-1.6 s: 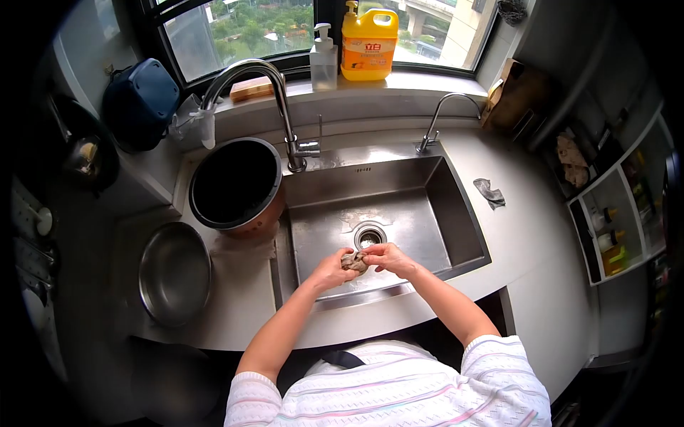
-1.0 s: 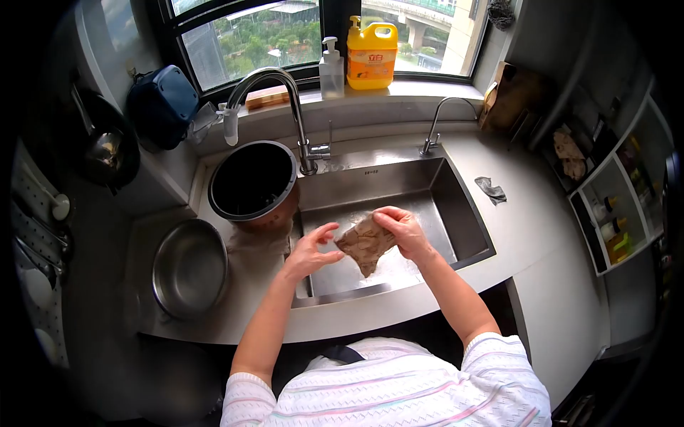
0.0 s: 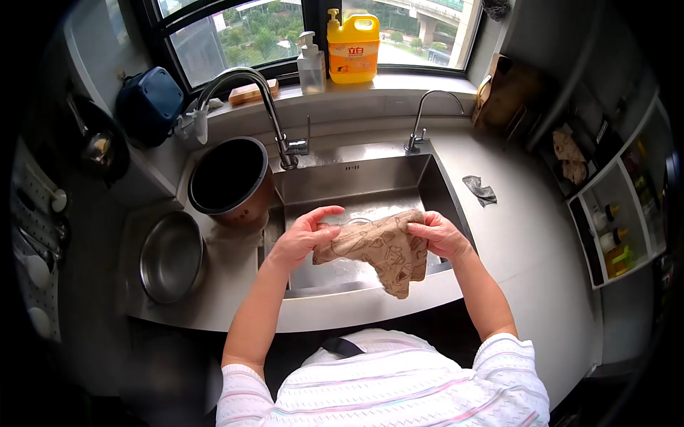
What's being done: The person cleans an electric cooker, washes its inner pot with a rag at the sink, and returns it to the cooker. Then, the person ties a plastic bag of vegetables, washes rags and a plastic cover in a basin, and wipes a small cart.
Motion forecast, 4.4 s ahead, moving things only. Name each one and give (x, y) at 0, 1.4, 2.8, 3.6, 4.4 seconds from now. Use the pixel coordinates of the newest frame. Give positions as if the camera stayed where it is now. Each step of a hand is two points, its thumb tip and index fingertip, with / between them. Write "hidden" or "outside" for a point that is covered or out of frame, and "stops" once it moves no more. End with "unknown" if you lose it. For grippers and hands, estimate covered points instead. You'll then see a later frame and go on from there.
brown patterned rag: (379, 248) (351, 250) (348, 230) (374, 254) (419, 253)
copper-colored inner pot with black lining: (232, 180) (232, 180) (232, 180) (232, 178) (261, 182)
left hand: (337, 230)/(344, 212) (311, 250)/(310, 245) (318, 213)/(317, 212) (236, 222)/(227, 205) (270, 213)/(264, 205)
right hand: (411, 226)/(401, 226) (395, 227)/(394, 230) (390, 207)/(377, 211) (390, 238)/(380, 234) (435, 237)/(425, 232)

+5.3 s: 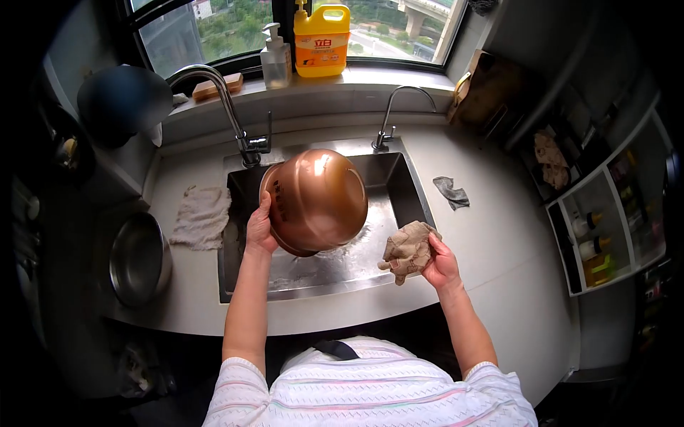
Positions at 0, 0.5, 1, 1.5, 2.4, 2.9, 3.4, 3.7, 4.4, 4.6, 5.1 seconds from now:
brown patterned rag: (408, 251) (349, 204) (335, 165) (332, 173) (326, 197) (357, 218) (326, 268) (331, 281) (347, 273) (349, 273) (356, 246)
copper-colored inner pot with black lining: (314, 202) (329, 220) (325, 230) (313, 225) (291, 199) (284, 207) (279, 202) (294, 210) (307, 208) (315, 209) (286, 218)
left hand: (267, 192)/(284, 188) (306, 201)/(317, 212) (294, 206)/(289, 228) (296, 214)/(285, 229) (255, 193)/(271, 190) (250, 199)/(265, 195) (301, 219)/(294, 229) (324, 253)/(319, 254) (313, 267)/(310, 250) (264, 239)/(245, 221) (270, 257)/(274, 249)
right hand: (432, 232)/(418, 227) (319, 237)/(319, 205) (337, 162)/(337, 179) (332, 176)/(333, 169) (322, 215)/(334, 190) (350, 195)/(335, 193) (340, 236)/(326, 235) (338, 241)/(329, 250) (346, 241)/(345, 241) (349, 241)/(347, 239) (364, 216)/(354, 222)

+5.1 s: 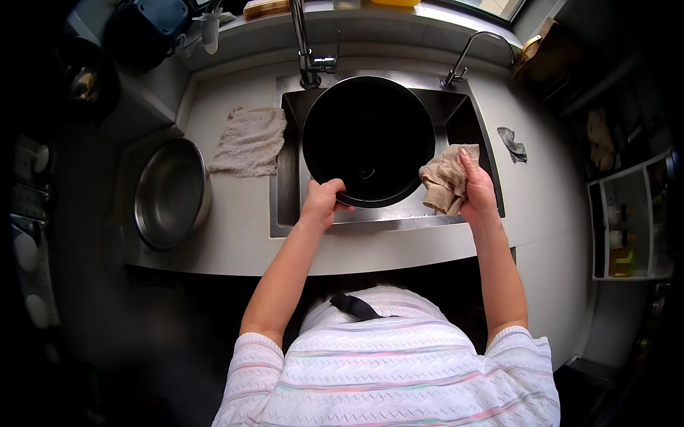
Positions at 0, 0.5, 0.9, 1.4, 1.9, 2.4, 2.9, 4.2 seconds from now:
brown patterned rag: (447, 179) (364, 132) (350, 114) (428, 157) (418, 126) (403, 125) (397, 130) (409, 195)
copper-colored inner pot with black lining: (369, 141) (411, 148) (419, 152) (378, 138) (435, 156) (422, 147) (410, 137) (389, 150)
left hand: (344, 184)/(347, 175) (378, 177)/(372, 159) (378, 189)/(380, 172) (352, 183)/(336, 158) (392, 194)/(363, 152) (380, 185)/(353, 144) (365, 174)/(337, 128) (340, 174)/(337, 142)
right hand: (461, 149)/(447, 153) (355, 154)/(352, 147) (361, 136)/(350, 117) (439, 142)/(447, 148) (402, 127)/(401, 114) (395, 123)/(395, 123) (392, 127)/(396, 115) (404, 214)/(402, 209)

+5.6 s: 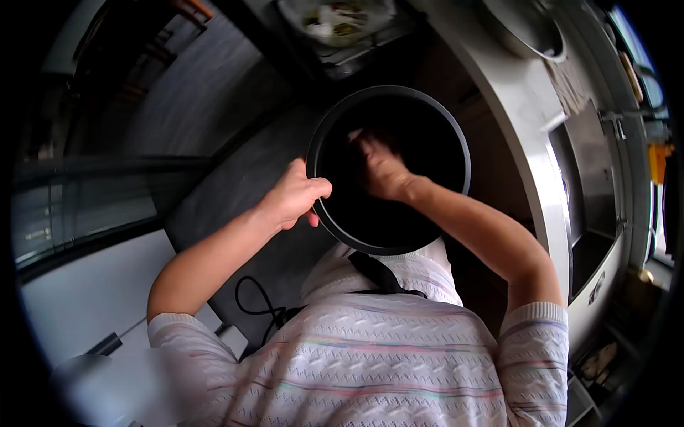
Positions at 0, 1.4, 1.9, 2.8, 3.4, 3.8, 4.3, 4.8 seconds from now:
brown patterned rag: (366, 147) (124, 67) outside outside outside hidden hidden hidden
copper-colored inner pot with black lining: (388, 170) (153, 83) (166, 21) outside outside outside outside hidden
left hand: (324, 189)/(328, 168) (139, 107)/(143, 103) (149, 37)/(154, 35) outside outside outside outside unknown
right hand: (362, 178)/(358, 145) (128, 64)/(127, 65) (167, 5)/(168, 5) outside outside unknown

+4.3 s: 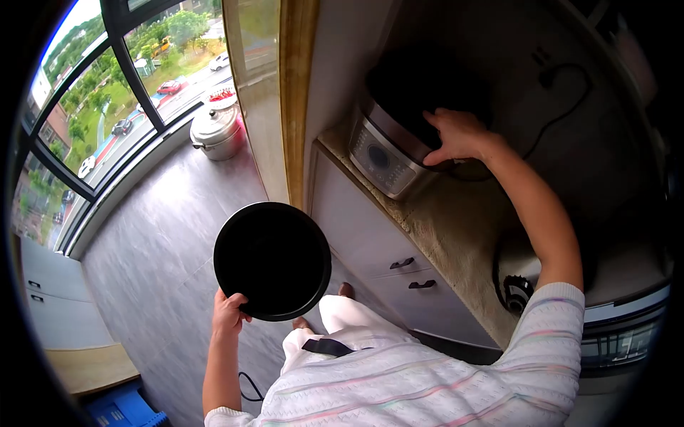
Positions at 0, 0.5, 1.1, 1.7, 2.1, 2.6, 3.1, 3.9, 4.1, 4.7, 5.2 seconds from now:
brown patterned rag: (507, 123) (542, 83) (554, 72) (552, 69) (552, 68) hidden hidden outside (462, 421) (502, 410) (557, 353)
copper-colored inner pot with black lining: (273, 260) (323, 136) (460, 78) (440, 100) (436, 105) (421, 114) hidden hidden hidden hidden hidden
dark hinged rice cooker lid: (422, 92) (463, 58) (479, 45) (480, 46) (481, 48) (427, 83) (425, 147) (436, 113) stops
left hand: (244, 298)/(242, 283) (242, 186)/(248, 184) (394, 69)/(393, 70) (391, 80)/(386, 74) (393, 86)/(390, 75) (354, 83)/(358, 79) (306, 197)/(311, 197) (428, 363)/(431, 362) (459, 382)/(462, 382) (506, 386)/(506, 386) (551, 366)/(546, 364)
right hand: (432, 162)/(429, 114) (516, 56)/(512, 46) (545, 31)/(539, 51) (544, 26)/(539, 47) (541, 27)/(539, 50) (474, 115)/(480, 83) (432, 157)/(440, 129) (447, 422)/(446, 420) (470, 411)/(470, 408) (508, 402)/(505, 402) (560, 348)/(560, 345)

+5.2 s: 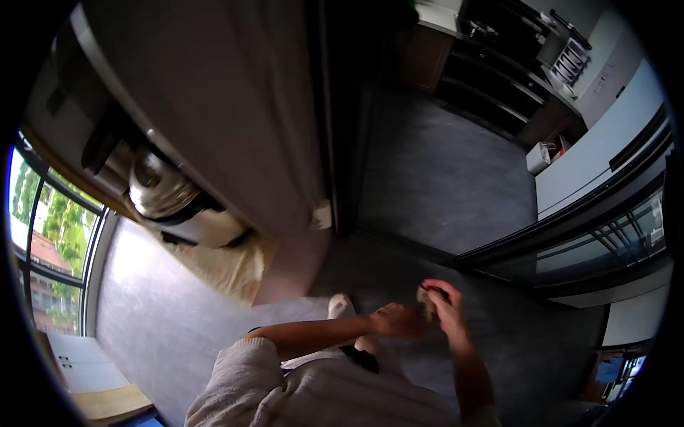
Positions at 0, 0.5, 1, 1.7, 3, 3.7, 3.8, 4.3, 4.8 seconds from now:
brown patterned rag: (426, 302) (487, 209) (497, 131) (427, 60) (298, 51) (320, 19) (321, 19) (321, 32) (318, 45)
stainless steel basin: hidden hidden (274, 43) (274, 43) (274, 42) (300, 16) (303, 14) (307, 22) (306, 35)
left hand: (420, 331)/(415, 324) (483, 215)/(480, 210) (495, 129)/(493, 129) (420, 56)/(419, 56) (285, 51)/(286, 50) (312, 19)/(307, 21) (312, 19)/(309, 20) (312, 30)/(310, 32) (312, 43)/(308, 47)
right hand: (431, 291)/(427, 285) (490, 212)/(486, 207) (504, 130)/(501, 128) (437, 62)/(435, 64) (290, 32)/(291, 39) (315, 12)/(313, 18) (319, 9)/(315, 14) (323, 19)/(320, 22) (323, 32)/(320, 35)

